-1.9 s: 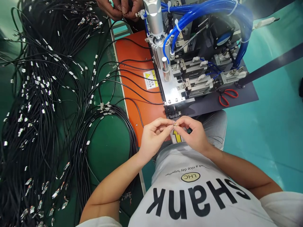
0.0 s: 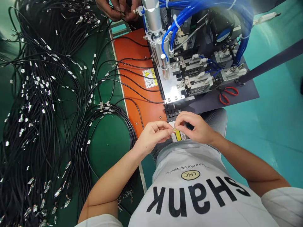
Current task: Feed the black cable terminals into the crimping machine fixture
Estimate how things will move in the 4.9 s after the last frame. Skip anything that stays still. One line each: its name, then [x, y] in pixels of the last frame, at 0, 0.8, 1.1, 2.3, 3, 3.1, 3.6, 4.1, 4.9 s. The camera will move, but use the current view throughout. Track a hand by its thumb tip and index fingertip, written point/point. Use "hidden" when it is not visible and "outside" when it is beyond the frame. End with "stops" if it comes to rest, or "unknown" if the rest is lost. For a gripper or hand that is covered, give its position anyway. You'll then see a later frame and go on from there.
right hand: [178, 127]/[178, 129] [178, 127]/[178, 127] [178, 129]/[178, 129] [180, 127]/[178, 127] [179, 127]/[179, 128] [179, 127]/[179, 127] [184, 124]/[182, 125] [178, 127]/[178, 129] [177, 127]/[178, 129]

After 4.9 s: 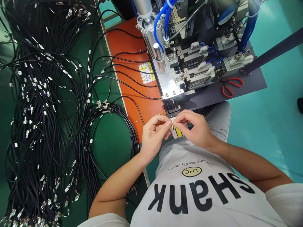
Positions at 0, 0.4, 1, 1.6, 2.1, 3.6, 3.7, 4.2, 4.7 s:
black cable with terminal: [132, 100] [131, 100] [132, 101] [131, 102] [131, 100] [122, 101] [124, 102] [126, 98] [132, 93]
left hand: [172, 123]/[170, 124] [173, 123]/[170, 125] [172, 122]/[173, 122] [172, 125]/[172, 126] [173, 131]/[172, 130] [170, 125]/[169, 124] [171, 125]/[169, 124] [178, 128]/[177, 128] [182, 116]/[181, 116]
right hand: [176, 124]/[177, 127] [178, 122]/[176, 122] [177, 123]/[176, 124] [177, 124]/[178, 126] [177, 126]/[178, 130] [173, 125]/[174, 127] [174, 125]/[174, 126] [180, 126]/[179, 128] [183, 114]/[183, 116]

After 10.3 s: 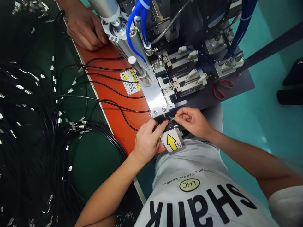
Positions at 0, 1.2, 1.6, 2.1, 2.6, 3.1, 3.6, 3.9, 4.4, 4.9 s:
black cable with terminal: [119, 108] [120, 107] [120, 108] [121, 108] [120, 108] [119, 108] [118, 105] [114, 96] stops
black cable with terminal: hidden hidden hidden hidden hidden hidden hidden hidden [111, 172] [101, 169]
left hand: [160, 129]/[168, 122] [158, 131]/[165, 125] [158, 131]/[166, 124] [158, 130]/[164, 124] [157, 131]/[162, 126] [153, 139]/[158, 127] [150, 144]/[155, 131] [151, 137]/[149, 121] [104, 157]/[109, 157] [128, 196]/[128, 195]
right hand: [176, 119]/[176, 120] [175, 117]/[176, 119] [173, 114]/[176, 119] [180, 116]/[178, 116] [174, 118]/[176, 120] [175, 118]/[180, 121] [181, 120]/[183, 123] [181, 124]/[183, 125] [195, 125]/[195, 124] [194, 143]/[194, 141]

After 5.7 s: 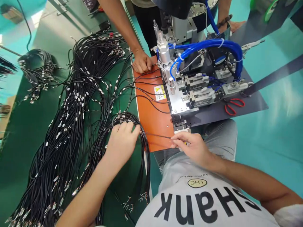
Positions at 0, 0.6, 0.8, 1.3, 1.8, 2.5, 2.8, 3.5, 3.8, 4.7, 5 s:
black cable with terminal: [148, 134] [127, 134] [130, 137] [134, 139] [138, 140] [140, 139] [139, 139] [139, 138] [139, 138] [136, 132] [136, 132]
left hand: [142, 134]/[143, 129] [181, 137]/[183, 130] [181, 134]/[182, 131] [181, 128]/[182, 127] [183, 130]/[183, 131] [183, 128]/[185, 126] [184, 129]/[183, 129] [183, 125]/[182, 128] [184, 126]/[183, 129] [176, 123]/[181, 119] [175, 123]/[182, 120]
right hand: [175, 141]/[173, 142] [183, 133]/[182, 129] [189, 128]/[187, 124] [191, 128]/[187, 126] [185, 131]/[187, 132] [183, 130]/[185, 131] [183, 132]/[185, 133] [186, 127]/[184, 126] [186, 127]/[185, 128] [186, 117]/[188, 119] [187, 117]/[188, 119]

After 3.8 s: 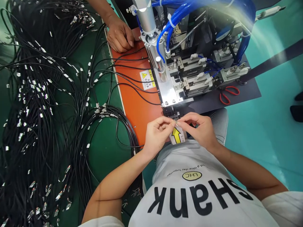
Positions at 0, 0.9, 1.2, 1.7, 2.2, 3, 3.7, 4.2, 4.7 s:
black cable with terminal: [120, 142] [117, 132] [117, 132] [117, 131] [117, 132] [114, 129] [114, 130] stops
left hand: [177, 122]/[175, 125] [167, 117]/[173, 113] [167, 118]/[174, 113] [168, 118]/[174, 113] [169, 118]/[175, 113] [170, 119]/[175, 112] [171, 119]/[174, 114] stops
right hand: [179, 123]/[178, 124] [179, 110]/[181, 112] [180, 110]/[181, 112] [179, 110]/[181, 112] [180, 111]/[181, 111] [180, 111]/[182, 113] [181, 114]/[181, 116] [181, 113]/[182, 115] [179, 109]/[181, 112]

